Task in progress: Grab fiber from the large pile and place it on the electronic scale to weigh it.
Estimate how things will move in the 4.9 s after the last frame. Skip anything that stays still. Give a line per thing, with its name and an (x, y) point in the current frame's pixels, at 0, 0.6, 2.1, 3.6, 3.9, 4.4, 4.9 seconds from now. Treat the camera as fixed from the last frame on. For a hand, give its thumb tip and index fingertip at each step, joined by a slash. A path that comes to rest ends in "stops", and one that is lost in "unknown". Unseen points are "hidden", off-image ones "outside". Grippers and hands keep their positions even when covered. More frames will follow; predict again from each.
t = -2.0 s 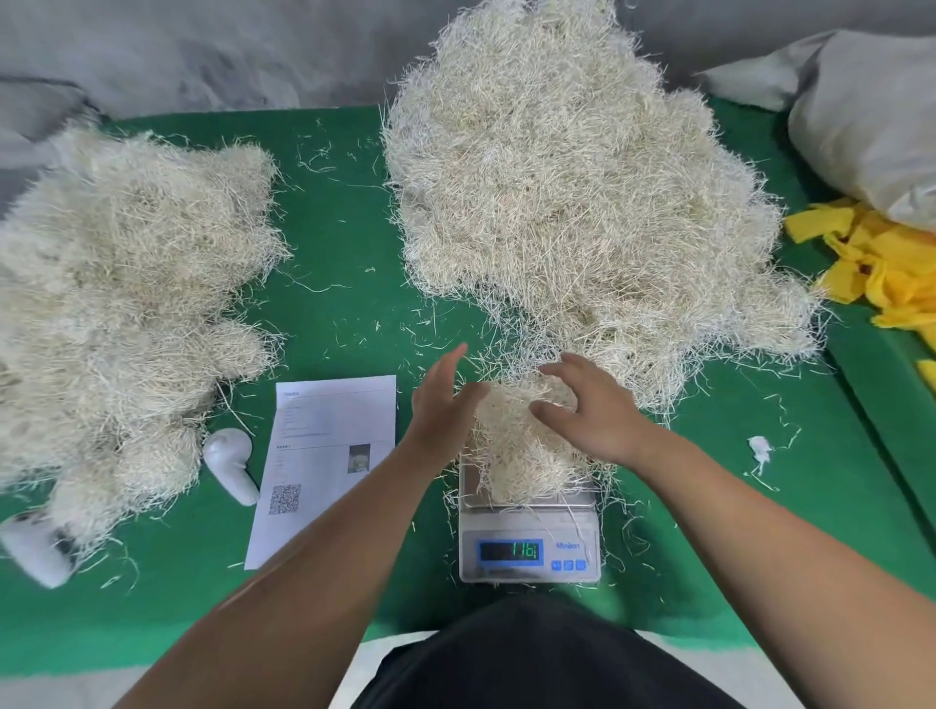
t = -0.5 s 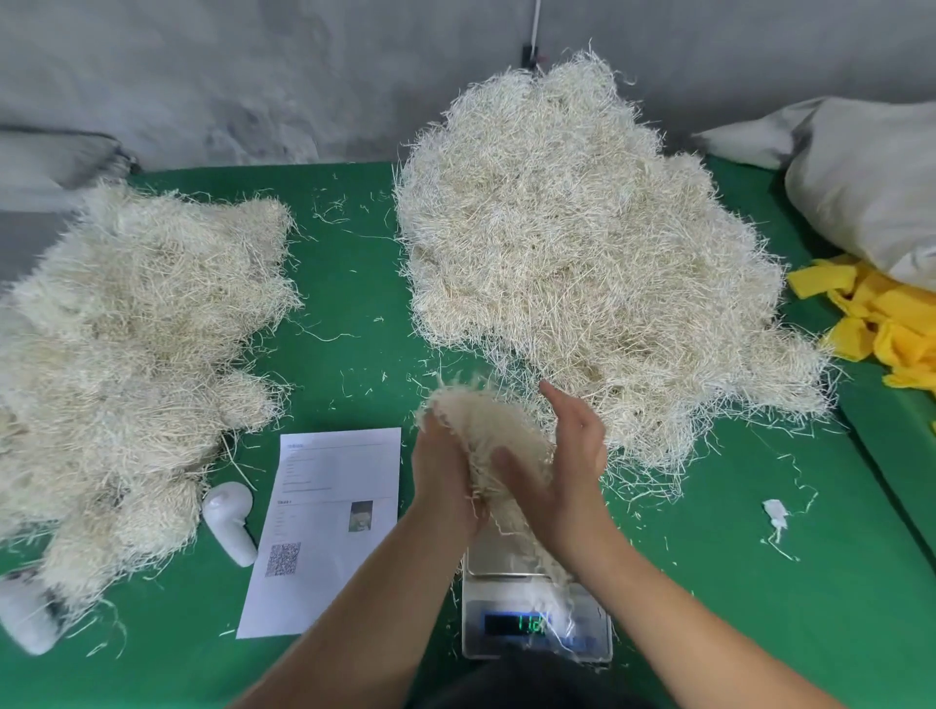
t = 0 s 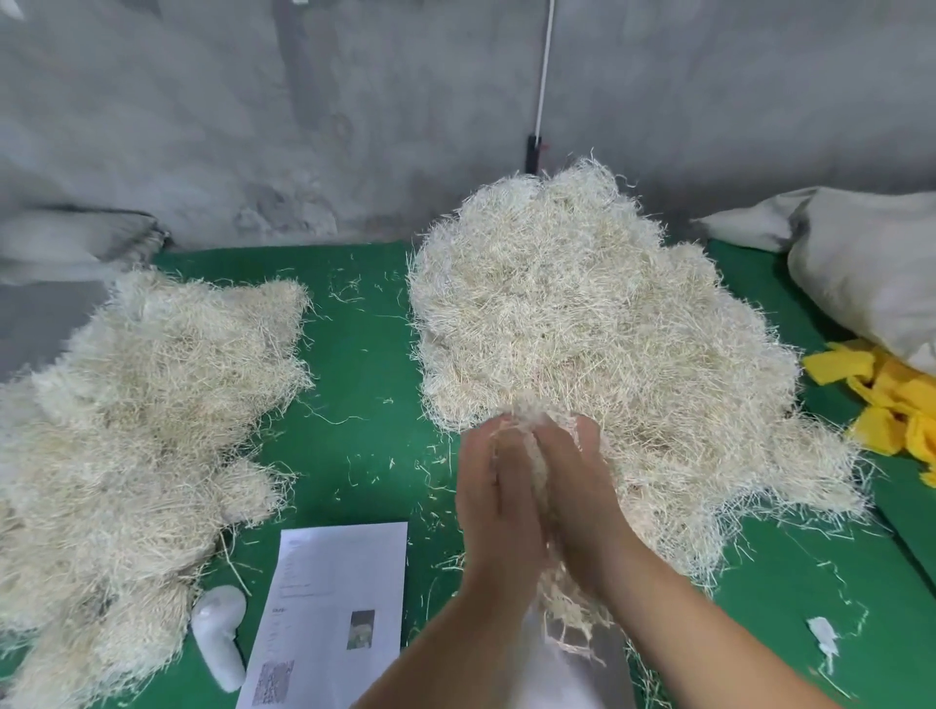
bundle of pale straw fiber: (529, 475) (531, 445) (541, 499) (547, 450) (569, 489) (417, 467) (136, 397)
left hand: (501, 428)/(517, 424) (545, 425)/(530, 409) (517, 471)/(484, 403) (528, 399)/(582, 398) (555, 428)/(582, 437) (445, 443)/(426, 430) (235, 393)/(198, 360)
right hand: (522, 427)/(534, 411) (531, 410)/(516, 429) (545, 439)/(537, 425) (531, 418)/(514, 380) (573, 381)/(566, 445) (464, 466)/(479, 403) (459, 474)/(459, 433)

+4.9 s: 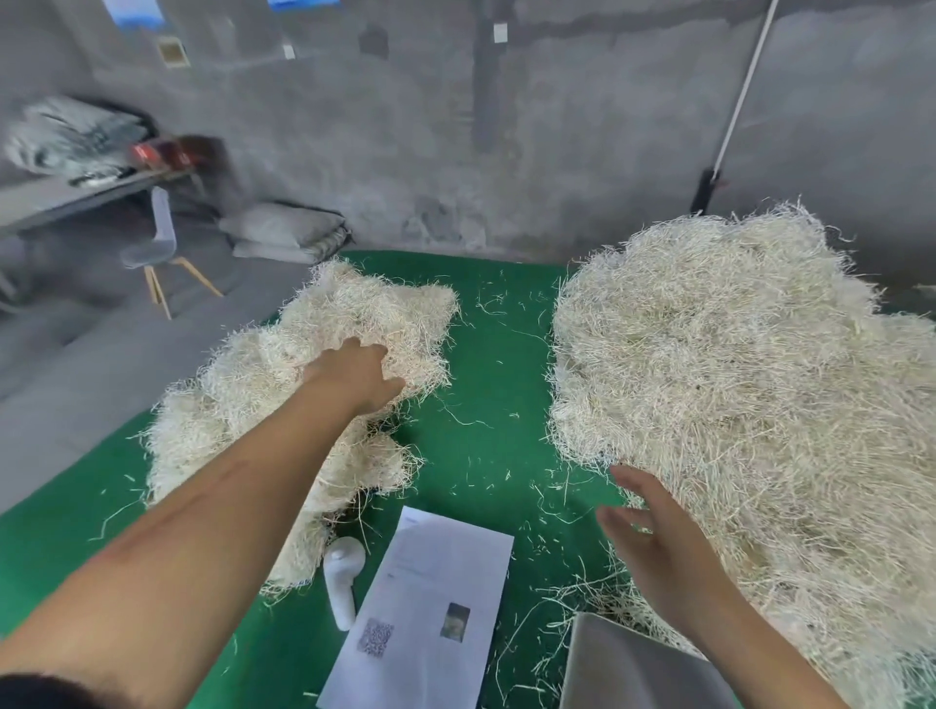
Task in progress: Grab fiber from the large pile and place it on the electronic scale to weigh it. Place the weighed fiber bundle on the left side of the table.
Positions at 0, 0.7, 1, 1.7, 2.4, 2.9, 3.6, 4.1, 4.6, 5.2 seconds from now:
bundle of pale straw fiber: hidden hidden (729, 634) (701, 488) (571, 456) (634, 466) (654, 541) (570, 475) (663, 476) (568, 471)
left hand: (408, 379)/(383, 345) (695, 580)/(701, 546) (718, 647)/(700, 596) (715, 505)/(717, 476) (524, 414)/(521, 427) (634, 391)/(662, 405) (675, 570)/(655, 497) (555, 466)/(552, 458) (675, 422)/(688, 426) (562, 432)/(573, 447)
right hand: (598, 509)/(603, 468) (760, 663)/(790, 572) (801, 676)/(776, 633) (736, 560)/(738, 461) (813, 558)/(838, 525) (654, 514)/(675, 441) (720, 517)/(685, 491) (747, 531)/(733, 508) (719, 532)/(718, 523) (737, 569)/(750, 514)

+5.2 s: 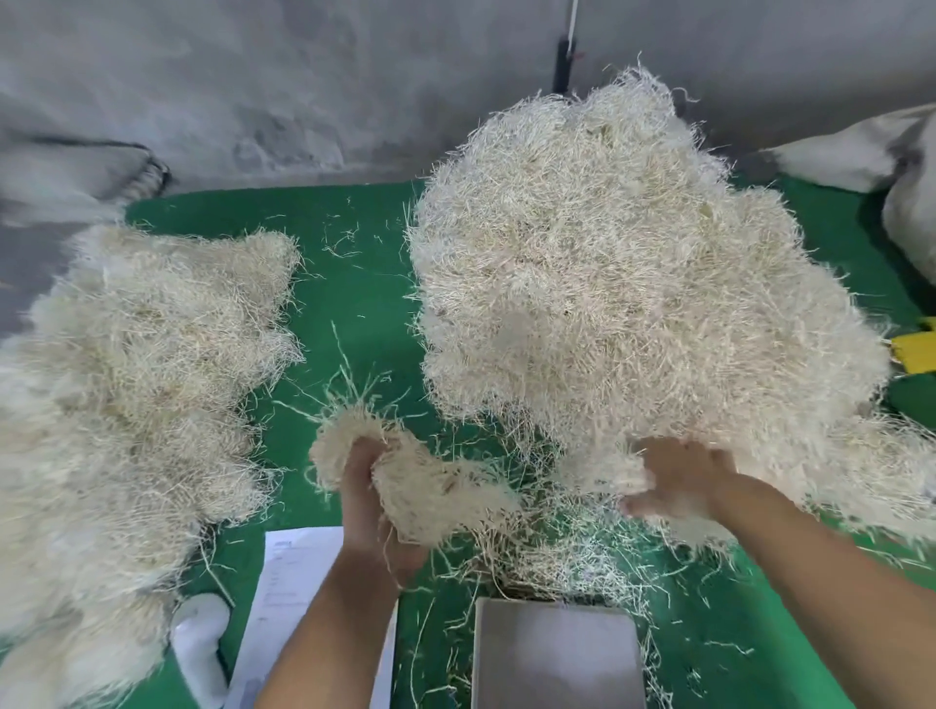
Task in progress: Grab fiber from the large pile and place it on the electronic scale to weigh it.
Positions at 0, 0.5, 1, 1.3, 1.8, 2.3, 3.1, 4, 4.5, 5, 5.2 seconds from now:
bundle of pale straw fiber: (417, 482) (536, 512) (562, 648) (557, 686) (550, 699) outside outside outside (530, 705) (528, 647) (536, 615)
left hand: (394, 442)/(415, 455) (512, 495)/(548, 476) (559, 634)/(541, 604) (507, 643)/(480, 593) (532, 681)/(508, 638) outside/(550, 645) outside/(539, 671) outside/(520, 656) (538, 643)/(531, 600) (505, 609)/(482, 582) (505, 598)/(486, 565)
right hand: (624, 509)/(630, 440) (538, 522)/(527, 502) (550, 624)/(586, 581) (585, 655)/(608, 604) outside/(595, 641) outside/(617, 638) outside/(612, 658) (594, 686)/(592, 682) (535, 640)/(528, 611) (595, 608)/(591, 598) (607, 584)/(610, 601)

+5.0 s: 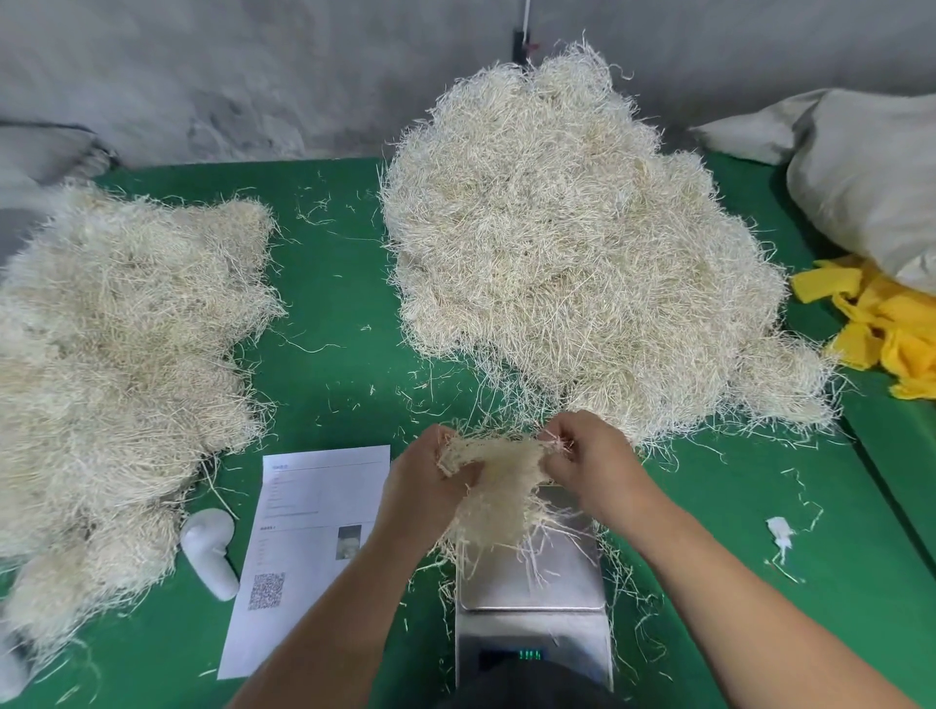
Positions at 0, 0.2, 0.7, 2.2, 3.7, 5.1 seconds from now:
bundle of pale straw fiber: (500, 490) (506, 469) (480, 429) (502, 514) (444, 476) (512, 464)
left hand: (481, 465)/(462, 447) (481, 457)/(465, 431) (459, 436)/(448, 429) (517, 474)/(509, 516) (393, 439)/(392, 471) (512, 438)/(513, 445)
right hand: (551, 457)/(548, 447) (561, 445)/(563, 454) (491, 446)/(532, 414) (555, 431)/(539, 425) (616, 406)/(608, 406) (566, 348)/(567, 319)

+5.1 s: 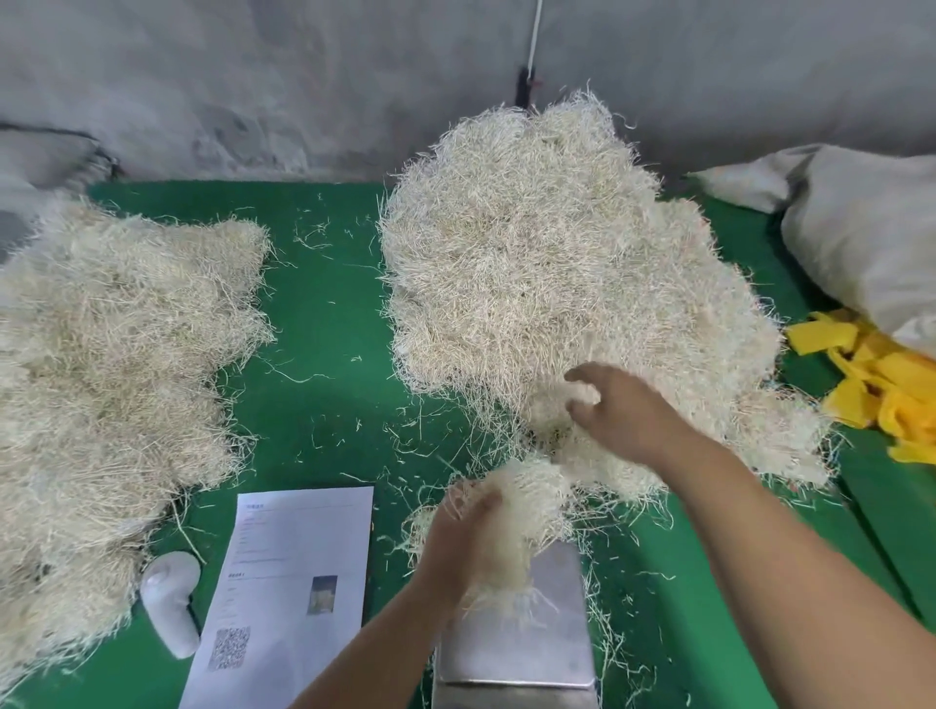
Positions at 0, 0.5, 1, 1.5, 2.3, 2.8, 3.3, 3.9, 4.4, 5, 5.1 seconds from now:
bundle of pale straw fiber: (500, 526) (509, 563) (517, 598) (523, 622) (517, 623) (493, 607) (492, 560) (488, 525) (497, 570) (480, 566) (493, 546)
left hand: (502, 496)/(502, 503) (429, 532)/(438, 538) (502, 598)/(482, 554) (470, 587)/(448, 534) (488, 621)/(480, 567) (462, 563)/(472, 563) (495, 546)/(504, 532) (486, 477)/(482, 481) (464, 499)/(476, 500) (436, 496)/(412, 496) (468, 492)/(477, 493)
right hand: (562, 403)/(563, 371) (532, 553)/(566, 500) (557, 606)/(575, 537) (608, 600)/(607, 536) (537, 640)/(572, 549) (470, 662)/(530, 537) (477, 564)/(486, 538) (465, 547)/(462, 535) (504, 515)/(505, 501) (535, 514)/(538, 507) (480, 529)/(478, 526)

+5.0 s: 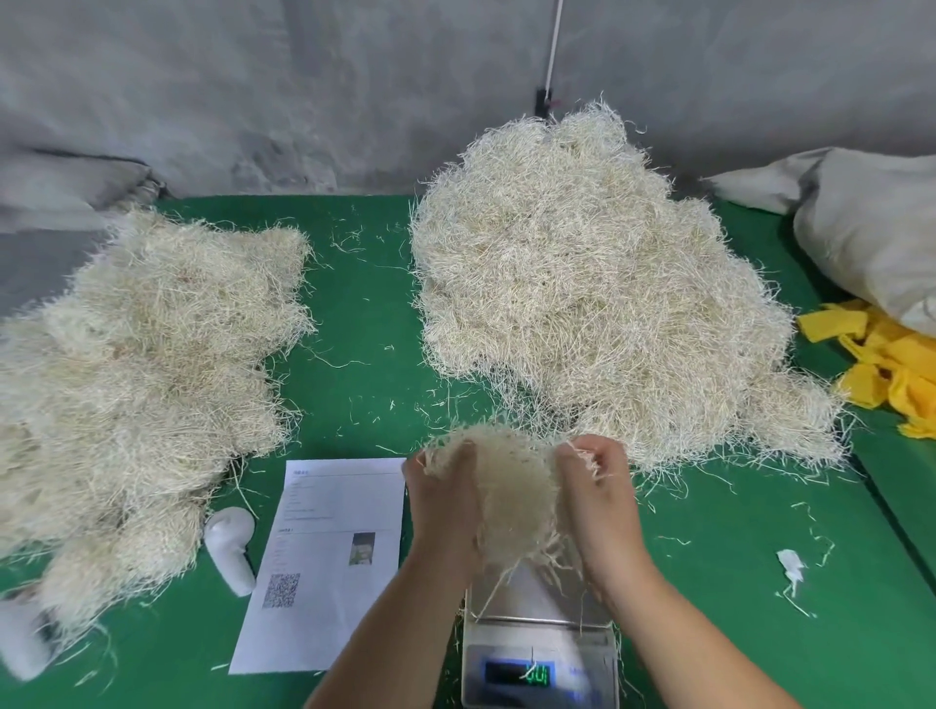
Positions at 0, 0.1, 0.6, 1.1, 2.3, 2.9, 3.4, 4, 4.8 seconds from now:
bundle of pale straw fiber: (509, 494) (520, 474) (530, 517) (526, 504) (481, 486) (376, 482) (470, 428) (506, 458) (525, 467)
left hand: (469, 438)/(448, 441) (499, 427)/(505, 437) (512, 462)/(538, 479) (514, 444)/(521, 433) (475, 443)/(487, 456) (388, 452)/(387, 468) (446, 404)/(462, 414) (482, 395)/(494, 425) (495, 408)/(521, 433)
right hand: (556, 448)/(559, 443) (509, 456)/(507, 458) (522, 445)/(517, 475) (538, 443)/(533, 474) (515, 512)/(534, 400) (583, 364)/(583, 395) (471, 415)/(464, 420) (503, 403)/(501, 429) (534, 402)/(533, 409)

